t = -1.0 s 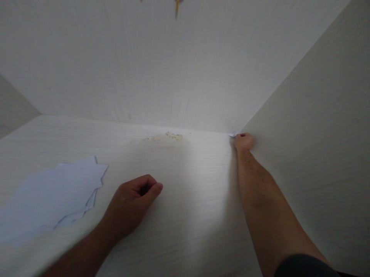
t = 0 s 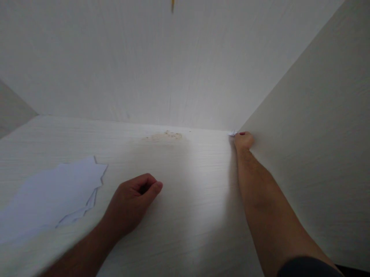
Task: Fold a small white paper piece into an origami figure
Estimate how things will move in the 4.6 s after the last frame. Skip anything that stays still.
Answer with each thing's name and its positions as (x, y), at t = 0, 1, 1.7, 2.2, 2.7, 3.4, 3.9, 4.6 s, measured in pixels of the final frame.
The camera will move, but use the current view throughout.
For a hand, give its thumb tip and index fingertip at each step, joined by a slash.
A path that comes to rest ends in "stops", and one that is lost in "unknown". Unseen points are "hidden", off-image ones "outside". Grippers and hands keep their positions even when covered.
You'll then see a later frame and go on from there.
white square paper sheet: (50, 197) (50, 197) (50, 197) (50, 197) (68, 214) (74, 182) (110, 174) (135, 183)
left hand: (162, 184)/(154, 196) (161, 187)/(154, 197) (132, 183)/(127, 176) (105, 189)/(84, 171) (97, 184)/(88, 175) (67, 180)/(70, 178) (88, 181)/(95, 176) (107, 180)/(107, 177)
right hand: (239, 135)/(239, 135) (227, 147)/(229, 146) (182, 172)/(184, 174) (184, 168)/(183, 173) (175, 174)/(176, 180) (174, 173)/(175, 179) (172, 174)/(173, 178) (165, 179)/(168, 180)

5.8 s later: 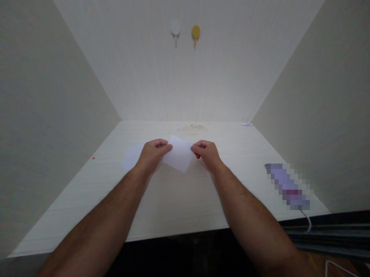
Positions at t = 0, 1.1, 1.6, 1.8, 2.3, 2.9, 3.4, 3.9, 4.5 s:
white square paper sheet: (179, 154) (181, 148) (179, 147) (187, 153) stops
left hand: (172, 144)/(170, 146) (172, 144)/(168, 144) (175, 145)/(171, 146) (181, 149)/(177, 149) stops
right hand: (192, 146)/(193, 149) (191, 146)/(194, 150) (190, 147)/(189, 144) (188, 148)/(187, 145) (192, 146)/(185, 143) (184, 148)/(183, 146) (185, 148)/(186, 149) stops

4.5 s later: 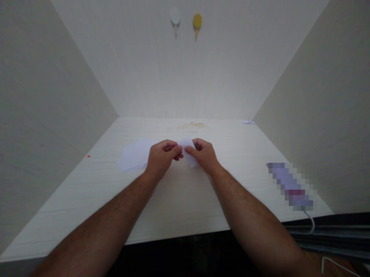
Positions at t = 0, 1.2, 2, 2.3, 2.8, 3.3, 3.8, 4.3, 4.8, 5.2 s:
white square paper sheet: (188, 151) (188, 153) (188, 153) (188, 154) (188, 154) (188, 154) (189, 154) (188, 154) (188, 156) (189, 159)

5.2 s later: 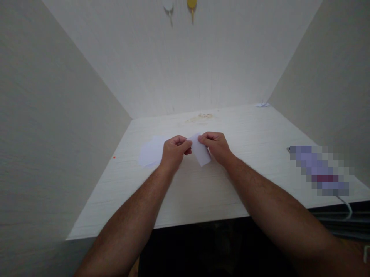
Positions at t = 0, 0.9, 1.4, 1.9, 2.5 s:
white square paper sheet: (200, 150) (199, 155) (198, 151) (194, 148) (193, 145)
left hand: (192, 141)/(189, 145) (193, 145)/(191, 148) (191, 143)/(188, 146) (187, 140)/(185, 144) (184, 138)/(182, 142)

